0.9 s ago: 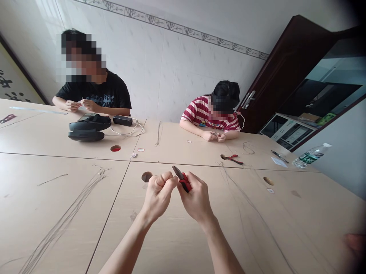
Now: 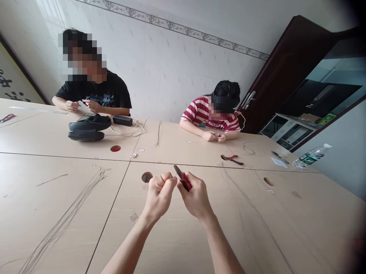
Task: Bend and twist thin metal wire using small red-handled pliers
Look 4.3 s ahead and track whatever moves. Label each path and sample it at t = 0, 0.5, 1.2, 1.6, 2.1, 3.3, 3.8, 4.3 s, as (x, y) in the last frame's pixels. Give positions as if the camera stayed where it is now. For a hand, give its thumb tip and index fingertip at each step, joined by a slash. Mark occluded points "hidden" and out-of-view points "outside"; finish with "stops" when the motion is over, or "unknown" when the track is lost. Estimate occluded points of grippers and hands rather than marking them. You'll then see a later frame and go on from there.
small red-handled pliers: (184, 178) (181, 178) (193, 176) (194, 179) (195, 179) (191, 183) stops
left hand: (173, 179)/(160, 189) (171, 173)/(169, 181) (174, 172)/(170, 181) (176, 174)/(174, 183) (174, 179)/(177, 180) (179, 175)/(176, 185) (176, 178)/(177, 182) (178, 179)/(176, 185)
right hand: (179, 181)/(187, 188) (176, 181)/(183, 189) (182, 177)/(181, 180) (182, 177)/(184, 185) (183, 178)/(185, 186) stops

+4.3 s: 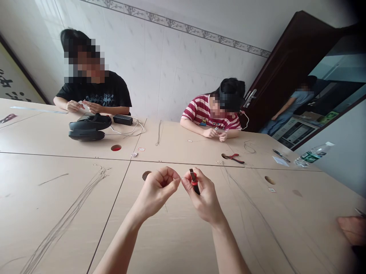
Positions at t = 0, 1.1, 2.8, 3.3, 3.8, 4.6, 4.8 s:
small red-handled pliers: (194, 181) (195, 182) (197, 181) (204, 179) (194, 186) (195, 195) (202, 193)
thin metal wire: (181, 179) (181, 179) (181, 179) (187, 178) (170, 183) (171, 193) (180, 189)
left hand: (178, 179)/(177, 184) (177, 179)/(177, 185) (117, 163)/(143, 139) (184, 197)/(201, 216) (96, 163)/(110, 149) (171, 172)/(183, 175) (181, 177)/(195, 189)
right hand: (184, 179)/(188, 186) (185, 179)/(189, 186) (186, 179)/(190, 187) (191, 177)/(194, 185) (182, 183)/(186, 192) (184, 193)/(185, 197) (188, 187)/(191, 194)

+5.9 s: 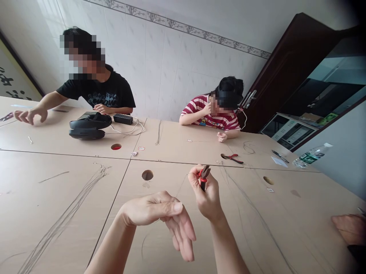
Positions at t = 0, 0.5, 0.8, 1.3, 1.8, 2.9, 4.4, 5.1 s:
small red-handled pliers: (204, 177) (189, 177) (185, 177) (183, 176) (184, 179) (181, 185) (180, 186) (181, 197)
thin metal wire: (184, 180) (171, 174) (169, 175) (170, 175) (171, 179) (170, 189) stops
left hand: (186, 203)/(195, 250) (136, 154)/(147, 144) (146, 154)/(161, 151) (163, 161)/(172, 164) (161, 169)/(167, 164) (168, 188)/(168, 190) (167, 185)/(167, 191) (166, 184)/(166, 190)
right hand: (191, 174)/(193, 182) (180, 174)/(182, 182) (174, 175)/(178, 182) (175, 174)/(177, 179) (177, 177)/(178, 183) (172, 185)/(174, 192) (172, 185)/(173, 192) (182, 201)/(179, 196)

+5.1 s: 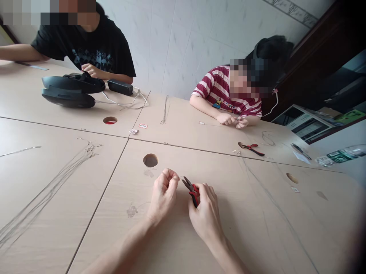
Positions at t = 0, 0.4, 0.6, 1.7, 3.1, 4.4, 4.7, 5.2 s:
small red-handled pliers: (193, 192) (189, 188) (188, 186) (190, 184) stops
thin metal wire: (180, 180) (179, 178) (180, 179) (185, 184) (191, 188) (186, 186) stops
left hand: (175, 175)/(175, 183) (176, 175)/(176, 184) (178, 177)/(177, 184) (181, 181)/(185, 189) (181, 190)/(188, 194) (179, 186)/(180, 193) (178, 185)/(182, 191) (187, 184)/(171, 194)
right hand: (194, 197)/(190, 191) (191, 194)/(186, 188) (189, 193)/(186, 187) (192, 190)/(189, 191) (197, 187)/(194, 190) (195, 187)/(192, 190) stops

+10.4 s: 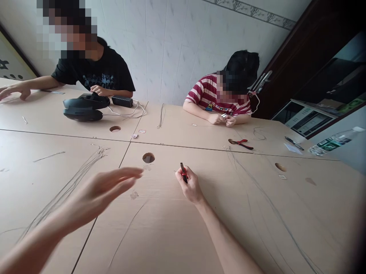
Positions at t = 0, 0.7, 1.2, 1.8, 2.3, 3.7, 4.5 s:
small red-handled pliers: (184, 174) (187, 171) (186, 173) (195, 171) (196, 169) (197, 181) (200, 178)
thin metal wire: (172, 174) (176, 171) (170, 167) (179, 167) (182, 174) (183, 171) (186, 169)
right hand: (178, 172)/(181, 178) (180, 170)/(182, 175) (179, 172)/(181, 178) (187, 169)/(188, 175) (187, 168)/(188, 174) (188, 174)/(189, 179) (191, 172)/(192, 177)

